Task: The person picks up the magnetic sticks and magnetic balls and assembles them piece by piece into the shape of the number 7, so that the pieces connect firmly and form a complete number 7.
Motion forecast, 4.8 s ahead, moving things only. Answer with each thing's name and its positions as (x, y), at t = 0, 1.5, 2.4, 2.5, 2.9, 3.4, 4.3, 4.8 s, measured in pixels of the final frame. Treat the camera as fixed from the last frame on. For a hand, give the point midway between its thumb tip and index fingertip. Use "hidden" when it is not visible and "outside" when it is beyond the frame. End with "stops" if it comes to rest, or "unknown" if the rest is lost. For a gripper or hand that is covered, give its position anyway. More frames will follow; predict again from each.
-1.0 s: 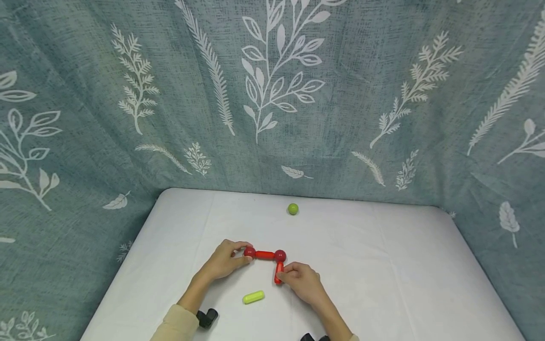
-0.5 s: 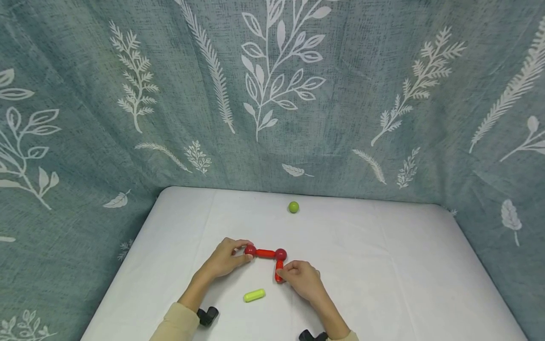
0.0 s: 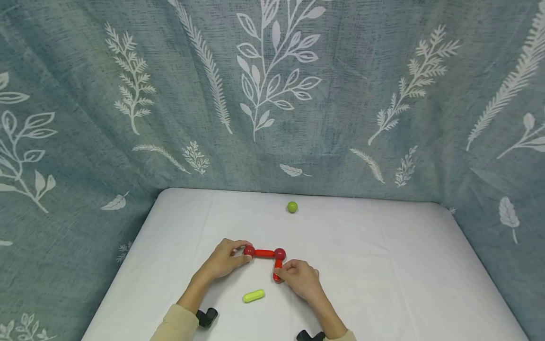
left hand: (259, 249) (259, 249) (259, 248) (259, 248) (255, 247) (261, 276) (265, 292) (265, 292)

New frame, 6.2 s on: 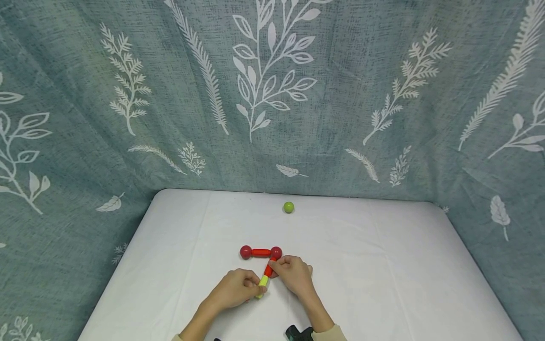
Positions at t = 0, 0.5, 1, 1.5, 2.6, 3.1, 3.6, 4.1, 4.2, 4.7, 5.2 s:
green magnetic ball: (289, 207) (289, 207) (289, 207) (289, 207) (289, 207) (289, 206) (287, 207) (274, 228) (270, 234) (253, 268) (247, 293)
left hand: (270, 284) (271, 284) (270, 284) (271, 247) (293, 204) (294, 205) (293, 205) (281, 227) (278, 233) (261, 266) (255, 288)

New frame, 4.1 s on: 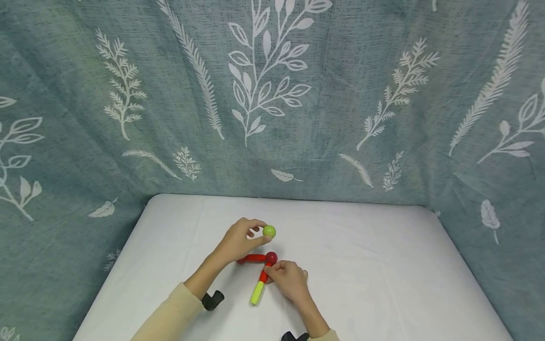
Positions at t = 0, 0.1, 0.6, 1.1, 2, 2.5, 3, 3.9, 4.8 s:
red magnetic ball: (241, 260) (241, 260) (241, 260) (241, 260) (241, 260) (241, 260) (241, 260) (241, 255) (264, 237)
red magnetic stick: (255, 259) (255, 259) (255, 259) (255, 259) (255, 259) (255, 259) (255, 259) (255, 257) (278, 239)
red magnetic ball: (271, 258) (271, 258) (271, 258) (271, 258) (271, 258) (271, 258) (271, 258) (270, 256) (294, 239)
red magnetic stick: (265, 274) (265, 274) (265, 273) (265, 272) (265, 272) (264, 273) (264, 273) (265, 272) (288, 253)
yellow-green magnetic stick: (257, 293) (257, 293) (257, 293) (257, 293) (257, 293) (257, 293) (257, 293) (257, 290) (280, 270)
green magnetic ball: (269, 232) (265, 239) (248, 273) (242, 298) (247, 309) (249, 309) (248, 309) (249, 309) (274, 287)
left hand: (276, 231) (273, 237) (256, 270) (250, 294) (254, 306) (256, 305) (253, 293) (251, 252) (272, 235)
right hand: (273, 266) (274, 266) (273, 266) (273, 265) (273, 265) (273, 265) (273, 265) (273, 265) (295, 248)

